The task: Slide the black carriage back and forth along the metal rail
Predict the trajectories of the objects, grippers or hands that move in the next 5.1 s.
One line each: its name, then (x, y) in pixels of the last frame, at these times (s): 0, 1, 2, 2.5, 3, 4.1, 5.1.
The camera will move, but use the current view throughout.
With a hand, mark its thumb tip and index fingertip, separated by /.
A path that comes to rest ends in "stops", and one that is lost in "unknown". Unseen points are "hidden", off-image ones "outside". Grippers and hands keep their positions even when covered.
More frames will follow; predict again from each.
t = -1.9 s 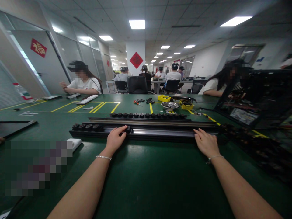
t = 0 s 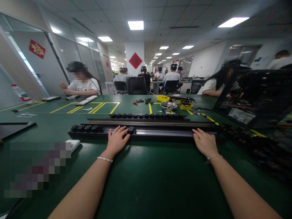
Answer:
black round-topped carriage: (131, 130) (133, 131) (135, 131) (136, 131) (137, 131) (138, 131) (140, 131)
left hand: (128, 134)/(129, 131) (128, 134)/(130, 133) (130, 135)/(131, 132) (130, 136)/(132, 132) (131, 137)/(133, 132) (132, 139)/(135, 133) (135, 141)/(137, 133)

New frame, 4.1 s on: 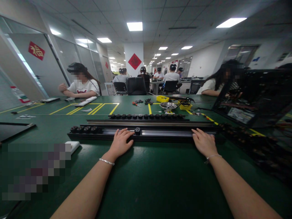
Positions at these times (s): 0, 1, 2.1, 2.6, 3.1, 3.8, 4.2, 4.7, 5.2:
black round-topped carriage: (138, 131) (139, 131) (142, 131) (142, 132) (142, 131) (145, 132) (146, 131) (148, 132) (149, 131)
left hand: (132, 140)/(135, 133) (135, 142)/(137, 133) (136, 143)/(138, 133) (140, 140)/(139, 133) (141, 139)/(139, 134) (141, 138)/(141, 134) (142, 138)/(142, 134) (143, 139)/(144, 134) (143, 139)/(145, 134)
right hand: (194, 133)/(192, 130) (194, 133)/(192, 130) (191, 134)/(188, 130) (188, 134)/(186, 130) unknown

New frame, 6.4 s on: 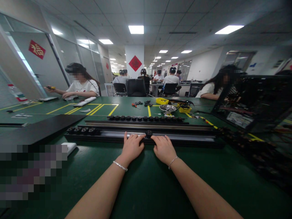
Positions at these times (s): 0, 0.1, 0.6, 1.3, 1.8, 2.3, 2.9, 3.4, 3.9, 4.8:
black round-topped carriage: (149, 134) (150, 134) (150, 134) (152, 134) (152, 134) (153, 134) (154, 135) (155, 134) (157, 134) (159, 135)
right hand: (156, 145)/(150, 138) (156, 145)/(151, 138) (157, 145)/(151, 138) (158, 144)/(153, 138) (159, 145)/(153, 138) (160, 144)/(154, 138) (161, 144)/(155, 139) (162, 144)/(156, 138) (164, 144)/(159, 139) (166, 143)/(160, 139)

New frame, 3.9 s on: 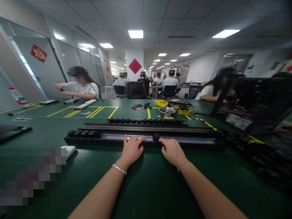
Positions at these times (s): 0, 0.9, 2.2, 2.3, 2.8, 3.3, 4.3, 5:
black round-topped carriage: (156, 137) (158, 137) (160, 137) (160, 137) (161, 137) (162, 137) (165, 137) (165, 137)
right hand: (164, 146)/(158, 141) (166, 146)/(160, 141) (168, 148)/(162, 142) (168, 148)/(163, 141) (169, 147)/(163, 141) (170, 147)/(164, 141) (173, 147)/(167, 142) (174, 147)/(168, 142)

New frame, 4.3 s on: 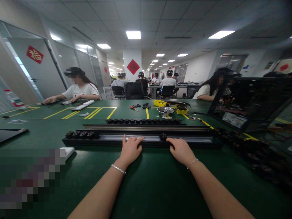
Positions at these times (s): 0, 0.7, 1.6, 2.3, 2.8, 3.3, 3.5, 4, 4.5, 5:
black round-topped carriage: (163, 137) (164, 137) (166, 137) (168, 137) (170, 137) (170, 137) (171, 137) (172, 137) (174, 137) (175, 137)
right hand: (172, 146)/(166, 141) (172, 146)/(166, 141) (174, 145)/(168, 141) (177, 146)/(170, 141) (179, 145)/(173, 141) (179, 145)/(173, 141) (180, 146)/(173, 141) (180, 145)/(174, 141) (181, 144)/(176, 142) (183, 144)/(178, 142)

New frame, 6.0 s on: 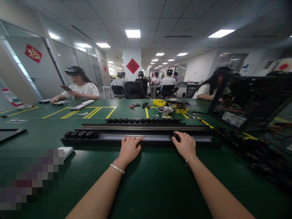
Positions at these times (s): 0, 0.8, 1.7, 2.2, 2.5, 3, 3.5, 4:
black round-topped carriage: (177, 137) (180, 137) (184, 137) (184, 138) (184, 137) (186, 137) (187, 137) (189, 137)
right hand: (174, 137)/(175, 133) (178, 137)/(178, 133) (182, 138)/(182, 131) (178, 137)/(178, 130) (178, 137)/(177, 133) (184, 137)/(185, 129) (184, 138)/(187, 135) (186, 137)/(188, 135)

